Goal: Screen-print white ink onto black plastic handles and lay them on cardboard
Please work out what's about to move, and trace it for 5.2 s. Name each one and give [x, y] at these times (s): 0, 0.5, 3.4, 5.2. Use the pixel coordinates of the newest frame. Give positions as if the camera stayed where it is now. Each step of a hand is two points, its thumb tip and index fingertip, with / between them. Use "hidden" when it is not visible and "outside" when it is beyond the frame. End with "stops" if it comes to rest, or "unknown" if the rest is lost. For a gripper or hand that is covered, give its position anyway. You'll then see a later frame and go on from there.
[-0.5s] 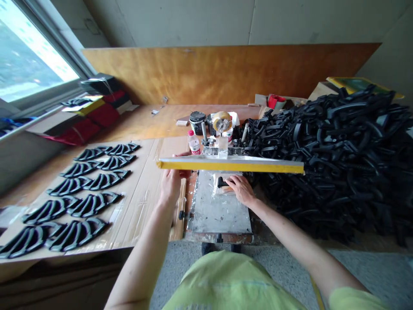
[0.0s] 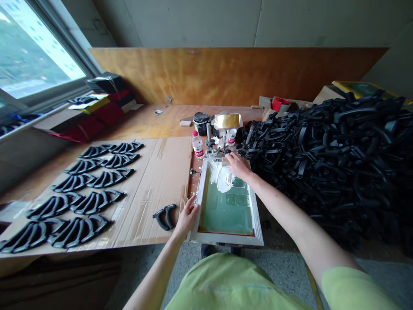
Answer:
screen-printing frame with green mesh: [228, 200] [227, 200] [229, 194] [241, 159]
small wooden squeegee: [226, 160] [224, 180] [230, 150] [230, 150]
left hand: [199, 204]/[196, 196] [199, 205]/[198, 199] [187, 189]/[194, 187] [183, 160]/[191, 156]
right hand: [229, 166]/[227, 159] [231, 183]/[229, 185] [254, 178]/[248, 176] [242, 181]/[240, 176]

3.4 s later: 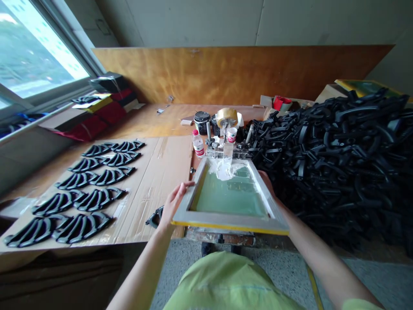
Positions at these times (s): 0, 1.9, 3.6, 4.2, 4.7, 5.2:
screen-printing frame with green mesh: [228, 193] [240, 158] [229, 189] [226, 200] [227, 200] [240, 161]
small wooden squeegee: [228, 151] [228, 151] [228, 151] [223, 182] [222, 182] [226, 146]
left hand: [186, 187]/[193, 185] [182, 157]/[191, 154] [184, 181]/[194, 178] [198, 204]/[196, 196] [197, 203]/[195, 195] [183, 157]/[192, 155]
right hand: [253, 177]/[247, 175] [241, 180]/[240, 175] [255, 171]/[250, 164] [229, 183]/[228, 185] [226, 184]/[223, 182] [249, 168]/[249, 165]

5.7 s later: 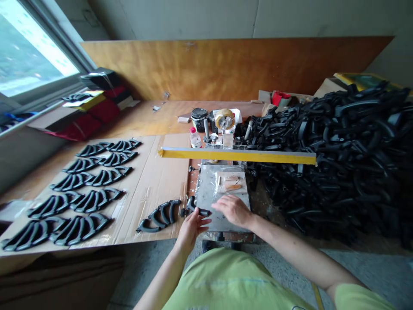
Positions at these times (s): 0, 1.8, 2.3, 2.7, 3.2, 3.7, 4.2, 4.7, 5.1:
screen-printing frame with green mesh: [236, 156] [234, 187] [228, 198] [229, 197] [230, 198] [245, 157] [255, 145] stops
small wooden squeegee: [228, 141] [228, 141] [226, 165] [222, 187] [220, 174] [226, 140] stops
black plastic handle: [164, 212] [164, 212] [164, 212] [164, 212] [164, 212] [164, 212] [164, 212] [167, 207] [180, 180]
black plastic handle: [199, 209] [143, 225] stops
black plastic handle: hidden hidden hidden hidden hidden [226, 182] [176, 211] [127, 242] [129, 239]
left hand: [197, 208]/[204, 212] [181, 175]/[194, 177] [198, 200]/[197, 194] [198, 201]/[198, 196] [197, 200]/[197, 194] [179, 153]/[191, 154] [181, 207]/[192, 209] [134, 236]/[145, 241] [139, 235]/[147, 244]
right hand: [225, 202]/[218, 203] [255, 172]/[250, 168] [227, 167]/[226, 166] [227, 186]/[226, 188] [224, 178]/[220, 174] unknown

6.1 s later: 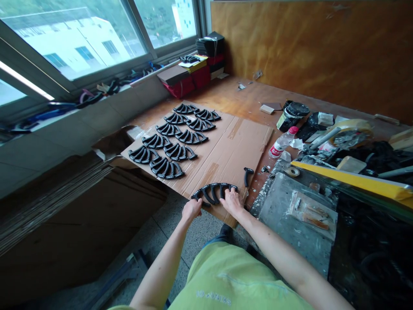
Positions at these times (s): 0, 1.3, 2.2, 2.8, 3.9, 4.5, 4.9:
black plastic handle: [247, 176] [247, 176] [247, 176] [247, 176] hidden [262, 216] [264, 219]
black plastic handle: [223, 190] [229, 148] [235, 118] stops
black plastic handle: [232, 189] [236, 152] [240, 120] stops
black plastic handle: [214, 192] [224, 146] [231, 116] stops
black plastic handle: [206, 194] [218, 145] [226, 115] stops
black plastic handle: [199, 197] [213, 145] [221, 116] stops
white tissue: hidden hidden hidden hidden hidden [373, 170] outside
left hand: [200, 200]/[201, 214] [232, 160]/[228, 154] [236, 124]/[231, 119] [232, 145]/[230, 140] unknown
right hand: [221, 199]/[227, 195] [230, 205]/[226, 197] [227, 132]/[233, 125] [245, 162]/[241, 157] unknown

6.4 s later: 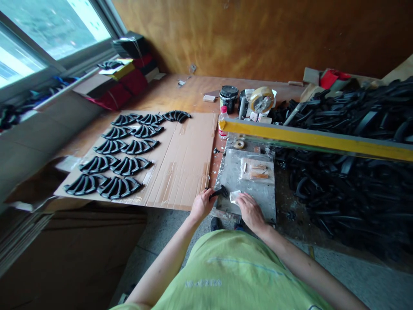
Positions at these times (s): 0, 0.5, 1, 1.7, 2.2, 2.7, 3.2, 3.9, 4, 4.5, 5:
screen-printing frame with green mesh: [316, 140] [316, 140] [316, 140] [316, 140] [316, 140] [316, 140] [316, 140] [278, 170] [266, 186] [255, 185] [255, 186]
small wooden squeegee: [265, 121] [265, 121] [265, 121] [265, 121] [265, 121] [265, 121] [265, 121] [265, 121] [265, 121] [265, 149] [256, 167]
black plastic handle: [219, 192] [217, 193] [216, 194] [225, 191] [272, 189] [282, 181] [257, 166] hidden hidden hidden hidden
white tissue: [235, 196] [232, 196] [228, 196] [306, 143] hidden hidden hidden hidden hidden hidden hidden
left hand: [215, 197]/[216, 194] [215, 196]/[216, 194] [215, 197]/[215, 194] [215, 196]/[215, 197] [260, 193]/[255, 193] [283, 187]/[281, 187] [219, 172]/[220, 173] [222, 148]/[229, 153] [225, 166]/[227, 167] [225, 179]/[223, 173] [226, 180]/[223, 173]

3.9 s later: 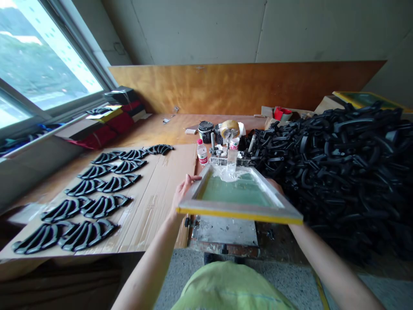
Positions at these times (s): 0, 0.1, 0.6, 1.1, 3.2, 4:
screen-printing frame with green mesh: [234, 191] [232, 207] [230, 208] [231, 208] [223, 169] [233, 203]
small wooden squeegee: [232, 158] [232, 158] [237, 172] [228, 190] [234, 155] [234, 155]
left hand: [190, 177]/[200, 180] [197, 193]/[202, 193] [203, 206]/[202, 200] [203, 206]/[202, 200] [183, 210]/[180, 216] [195, 188]/[202, 189]

